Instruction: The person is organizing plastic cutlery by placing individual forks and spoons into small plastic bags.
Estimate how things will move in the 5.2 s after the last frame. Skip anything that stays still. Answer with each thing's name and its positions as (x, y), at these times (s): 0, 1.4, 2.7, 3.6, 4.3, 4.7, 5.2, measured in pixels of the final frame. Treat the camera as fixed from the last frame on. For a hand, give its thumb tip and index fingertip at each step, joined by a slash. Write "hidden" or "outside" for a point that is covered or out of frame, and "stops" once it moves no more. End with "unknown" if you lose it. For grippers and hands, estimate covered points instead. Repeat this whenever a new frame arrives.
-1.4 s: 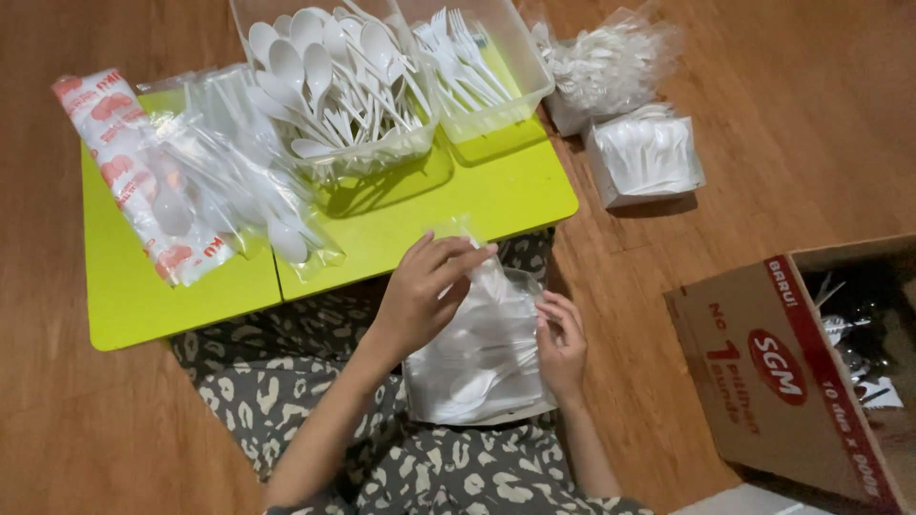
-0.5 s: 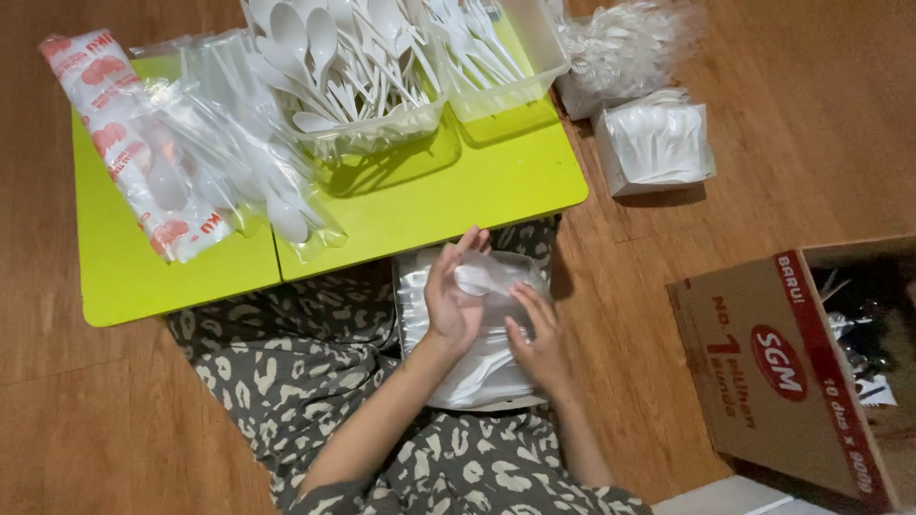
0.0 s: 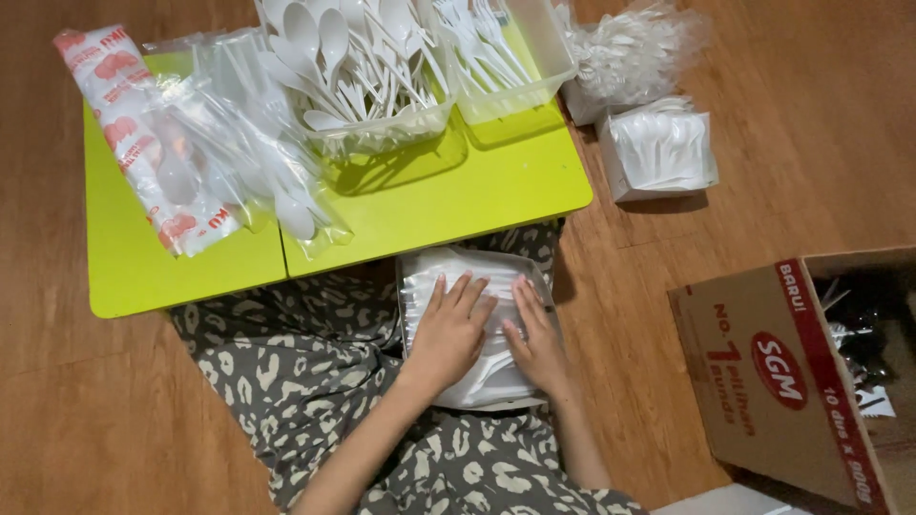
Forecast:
clear bag with white spoon and fork: (283, 195) (283, 195) (283, 195) (283, 195) (268, 209) (403, 280) (506, 332)
shallow white box of bagged cutlery sets: (477, 332) (502, 339) stops
left hand: (479, 329)/(493, 298) (454, 267)/(454, 262) (449, 277)/(434, 251) (311, 222)/(254, 236) (266, 257)/(242, 257) (334, 343)/(319, 301) (461, 346)/(479, 313)
right hand: (505, 323)/(512, 286) (518, 301)/(515, 268) (530, 282)/(552, 248) (538, 282)/(550, 252) (540, 281)/(552, 251) (542, 284)/(549, 260) (596, 336)/(525, 297)

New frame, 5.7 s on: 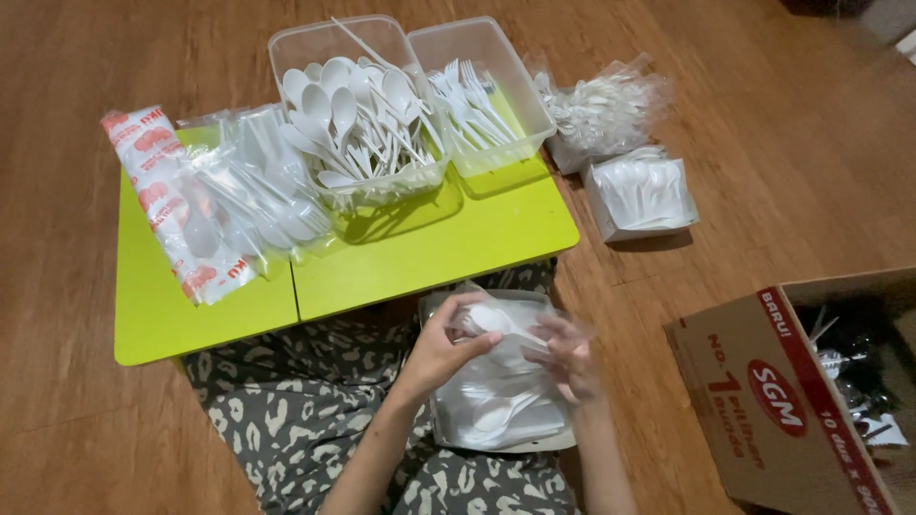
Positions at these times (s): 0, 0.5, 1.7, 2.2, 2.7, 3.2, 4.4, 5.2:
clear bag with white spoon and fork: (508, 332) (498, 328) (496, 322) (482, 320) (475, 326) (482, 321) (492, 333) (523, 336)
left hand: (500, 342)/(483, 298) (498, 329)/(483, 310) (508, 340)/(484, 310) (463, 310)/(459, 307) (412, 290)/(417, 269) (434, 299)/(423, 278) (438, 312)/(427, 298) (465, 322)/(444, 306)
right hand: (546, 340)/(542, 318) (517, 351)/(521, 336) (515, 364)/(516, 344) (511, 365)/(515, 353) (515, 366)/(516, 356) (556, 334)/(569, 303) (494, 354)/(516, 306) (544, 325)/(565, 292)

